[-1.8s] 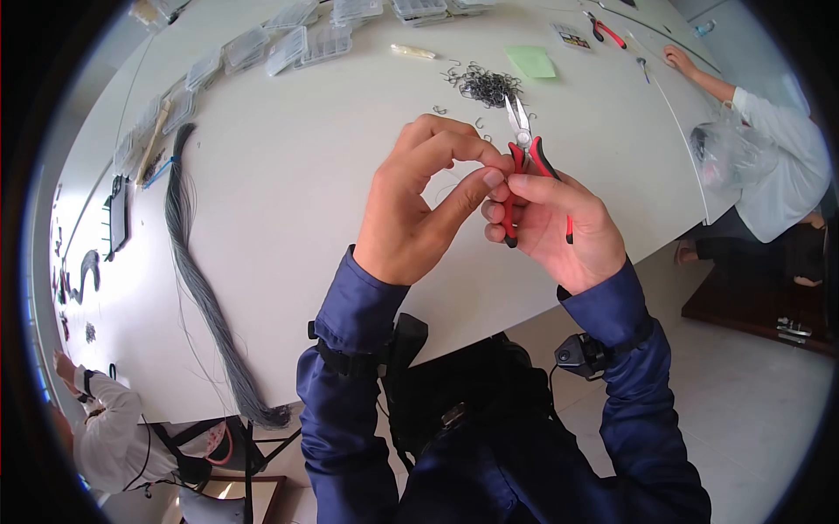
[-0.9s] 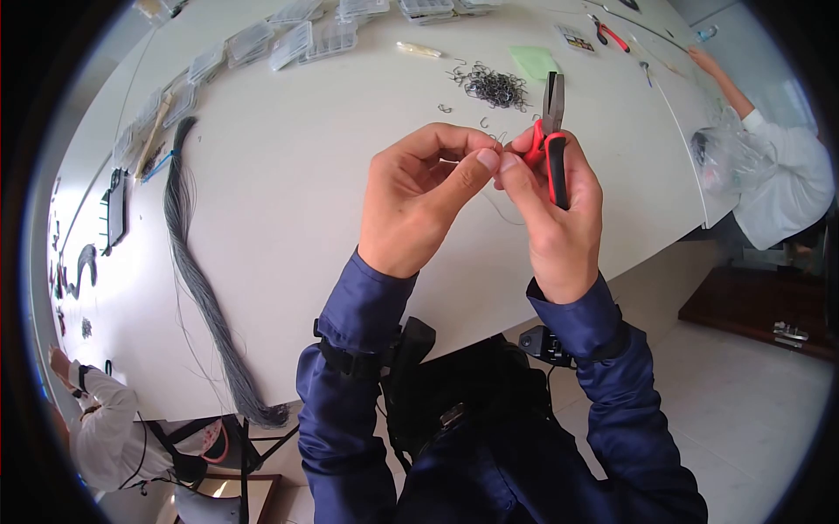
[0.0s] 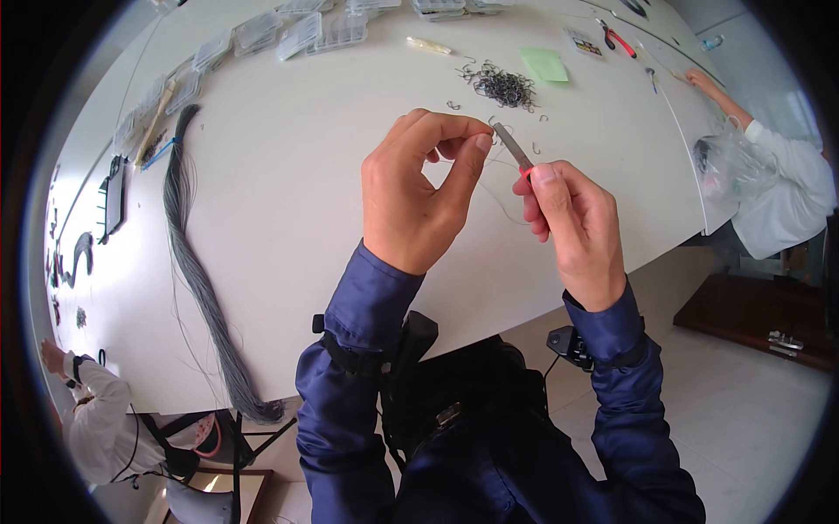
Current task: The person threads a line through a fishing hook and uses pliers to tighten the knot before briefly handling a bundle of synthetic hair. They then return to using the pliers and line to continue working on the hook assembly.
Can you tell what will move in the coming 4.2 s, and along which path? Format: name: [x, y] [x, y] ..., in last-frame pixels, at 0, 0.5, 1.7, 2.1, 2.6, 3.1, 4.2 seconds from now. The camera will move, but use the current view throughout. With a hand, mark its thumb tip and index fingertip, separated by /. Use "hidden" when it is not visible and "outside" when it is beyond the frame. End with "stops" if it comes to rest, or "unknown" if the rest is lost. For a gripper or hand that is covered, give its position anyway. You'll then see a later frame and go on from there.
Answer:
red and black pliers: [526, 172] [523, 171] [466, 235] stops
fishing hook with tied line: [494, 132] [491, 131] [468, 141] [500, 142] [523, 162] [543, 189] [679, 180]
left hand: [481, 142]/[476, 135] [479, 144]/[474, 139] [451, 131]/[458, 128] [459, 129]/[463, 95] [505, 170]/[524, 139] [516, 183]/[522, 169] [461, 147]/[467, 137]
right hand: [538, 168]/[527, 200] [534, 167]/[530, 203] [490, 159]/[491, 150] [518, 139]/[501, 151] [551, 163]/[536, 191] [590, 161]/[581, 189] [682, 177]/[677, 181]

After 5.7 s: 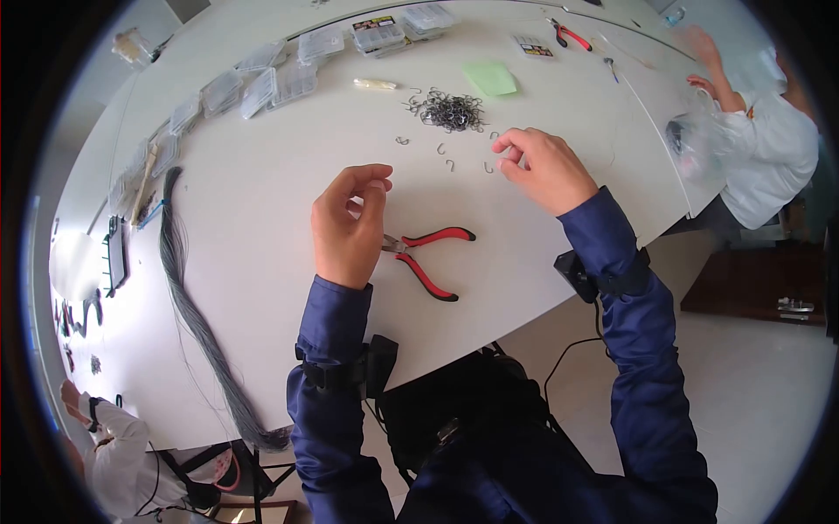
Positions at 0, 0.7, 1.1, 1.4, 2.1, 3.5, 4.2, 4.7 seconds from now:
bundle of gray line strands: [187, 312] [187, 312] [187, 312] [187, 312] [184, 317] [191, 320] [178, 303] [134, 262]
single gray line strand: hidden hidden hidden hidden hidden [175, 213] [256, 252] [611, 317]
left hand: [376, 182]/[386, 174] [374, 183]/[384, 174] [282, 225]/[289, 206] [152, 248]/[152, 248] [154, 213]/[162, 210] [155, 208]/[173, 198] [119, 184]/[130, 180] unknown
right hand: [506, 163]/[507, 153] [473, 175]/[487, 174] [385, 192]/[390, 183] [380, 202]/[374, 194] [252, 218]/[260, 213] [175, 215]/[190, 216] [274, 260]/[279, 274] [649, 408]/[638, 383]

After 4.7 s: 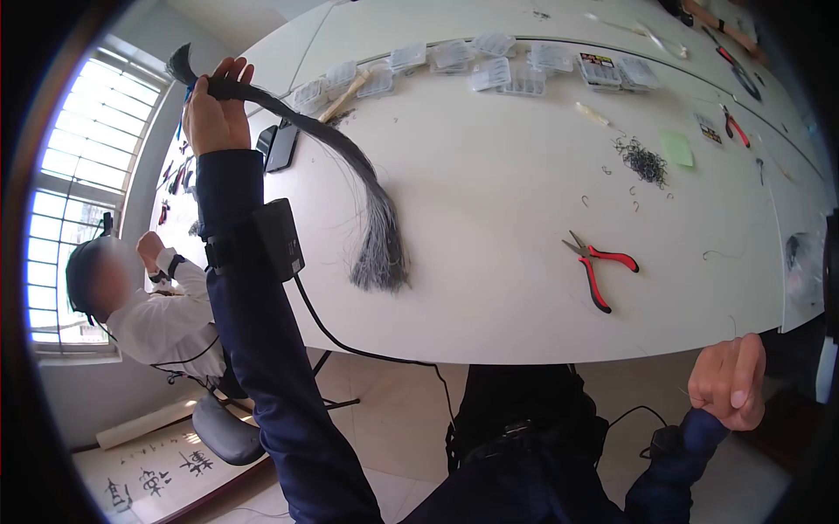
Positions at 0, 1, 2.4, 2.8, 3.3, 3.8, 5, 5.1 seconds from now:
bundle of gray line strands: [347, 151] [264, 197] [377, 75] [414, 150] [415, 152] [443, 136] stops
single gray line strand: [734, 334] [621, 376] [623, 340] [619, 339] [617, 331] [639, 331] [622, 313] [640, 316]
left hand: [201, 82]/[213, 73] [169, 90]/[171, 83] [204, 55]/[231, 17] [296, 189]/[305, 184] [388, 177]/[388, 156] [437, 146]/[423, 115] [604, 276]/[606, 282] [618, 303]/[617, 304]
right hand: [739, 402]/[735, 387] [640, 397]/[632, 394] [637, 361]/[627, 363] [630, 358]/[621, 361] [633, 345]/[624, 351] [646, 339]/[638, 342] [633, 337]/[637, 319] [634, 346]/[651, 304]

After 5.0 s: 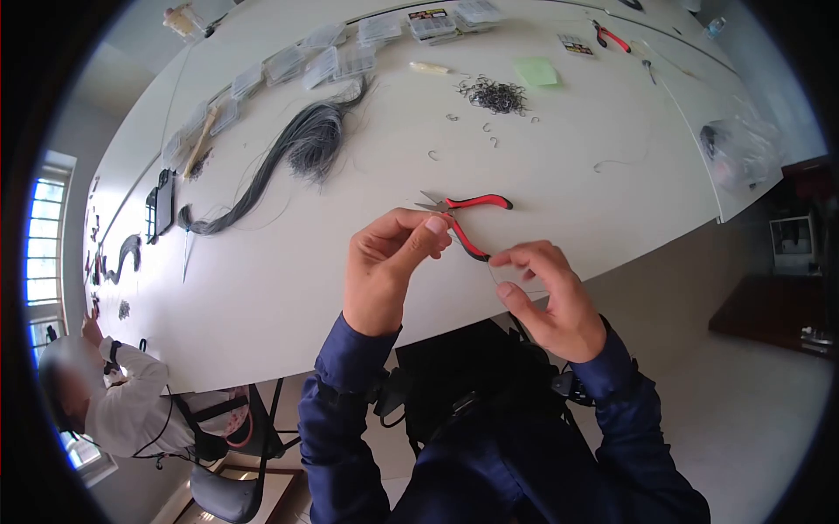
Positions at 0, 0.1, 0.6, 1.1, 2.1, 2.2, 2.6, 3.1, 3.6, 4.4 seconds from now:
single gray line strand: [482, 258] [502, 256] [598, 262] [551, 208] [595, 215] [586, 216] [513, 225] [485, 228] [466, 229] [514, 201]
left hand: [440, 226]/[450, 232] [466, 250]/[469, 251] [522, 307]/[529, 327] [462, 271]/[462, 268] [474, 244]/[480, 234] [482, 240]/[487, 229] [471, 241]/[473, 233] [448, 244]/[448, 237] [446, 236]/[444, 230] [427, 155]/[428, 151]
right hand: [509, 280]/[510, 258] [507, 290]/[513, 238] [668, 210]/[646, 210] [645, 210]/[680, 180] [522, 242]/[511, 188] [510, 244]/[496, 208] [502, 241]/[502, 208] [485, 231]/[483, 208] [480, 229]/[484, 230] [524, 195]/[520, 206]

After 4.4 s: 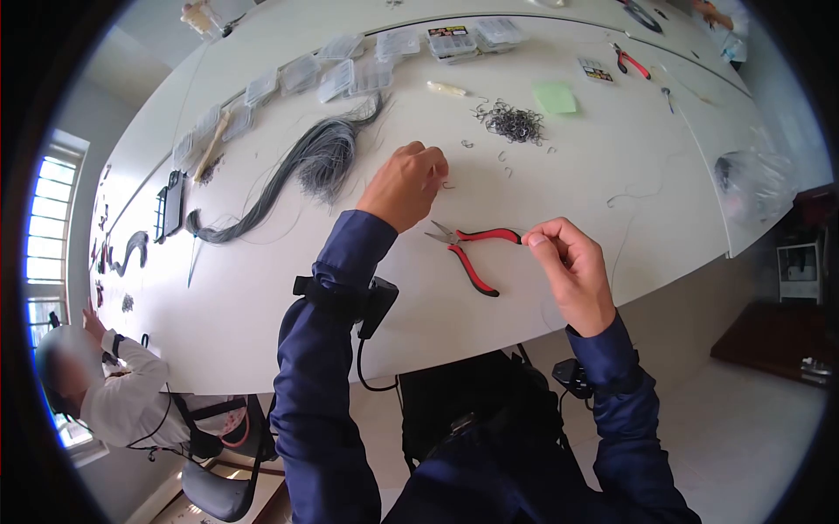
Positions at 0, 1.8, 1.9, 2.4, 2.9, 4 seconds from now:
single gray line strand: [524, 241] [521, 239] [521, 232] [460, 190] [447, 187] [447, 194]
small metal fishing hook: [444, 183] hidden hidden [456, 197] [446, 187] [447, 189]
right hand: [536, 236]/[530, 246] [529, 240]/[518, 250] [530, 235]/[515, 243] [468, 191]/[467, 194] [454, 194]/[450, 195] [451, 193]/[450, 208]

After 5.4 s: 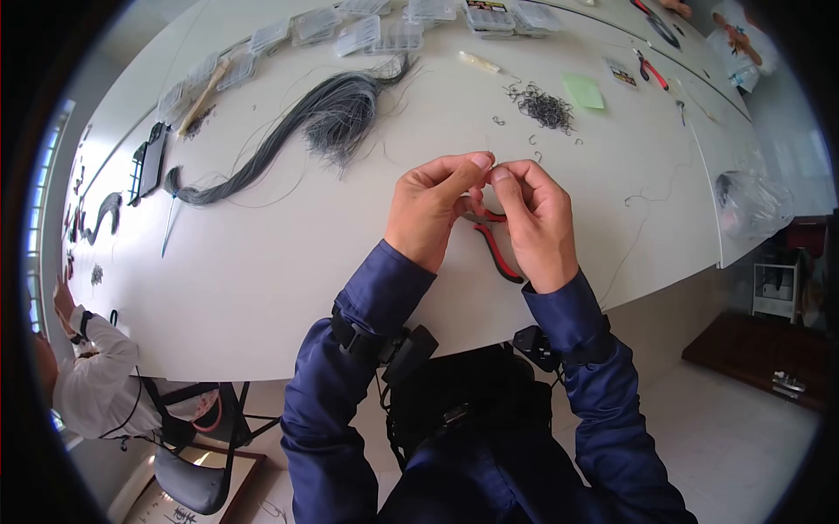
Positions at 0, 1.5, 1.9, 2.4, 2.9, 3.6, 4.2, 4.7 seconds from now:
single gray line strand: [492, 169] [509, 169] [461, 198] [455, 194] [513, 154] [509, 200] [559, 254] [547, 241]
small metal fishing hook: [490, 162] [508, 168] [488, 143] [484, 140] [502, 156] [483, 148] [542, 261] [530, 232]
left hand: [479, 158]/[490, 165] [499, 170]/[503, 182] [471, 148]/[487, 158] [465, 146]/[485, 155] [487, 159]/[499, 167] [462, 154]/[481, 167] [529, 263]/[531, 258] [516, 231]/[519, 233]
right hand: [499, 173]/[493, 184] [516, 167]/[517, 164] [471, 208]/[473, 199] [458, 205]/[461, 212] [529, 147]/[519, 148] [609, 189]/[575, 157] [589, 240]/[576, 214] [577, 215]/[568, 158]

